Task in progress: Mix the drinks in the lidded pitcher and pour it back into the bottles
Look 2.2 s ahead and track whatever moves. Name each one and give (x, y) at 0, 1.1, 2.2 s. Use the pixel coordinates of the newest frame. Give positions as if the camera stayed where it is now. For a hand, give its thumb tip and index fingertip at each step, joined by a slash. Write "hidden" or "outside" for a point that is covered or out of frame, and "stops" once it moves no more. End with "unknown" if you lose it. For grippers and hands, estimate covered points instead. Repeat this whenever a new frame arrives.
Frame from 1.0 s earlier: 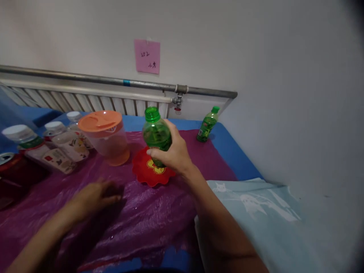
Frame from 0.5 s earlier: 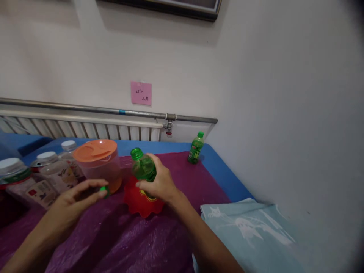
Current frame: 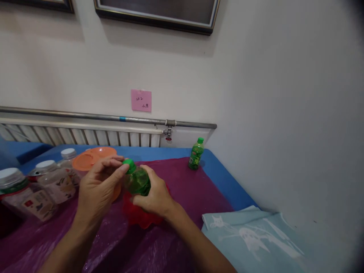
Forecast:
green plastic bottle: (138, 183) (179, 177) (203, 174)
green bottle cap: (129, 165) (180, 155) (210, 158)
left hand: (127, 166)/(120, 164) (132, 185)/(132, 175) (134, 201)/(137, 194)
right hand: (132, 199)/(137, 165) (168, 180)/(181, 160) (195, 193)/(192, 190)

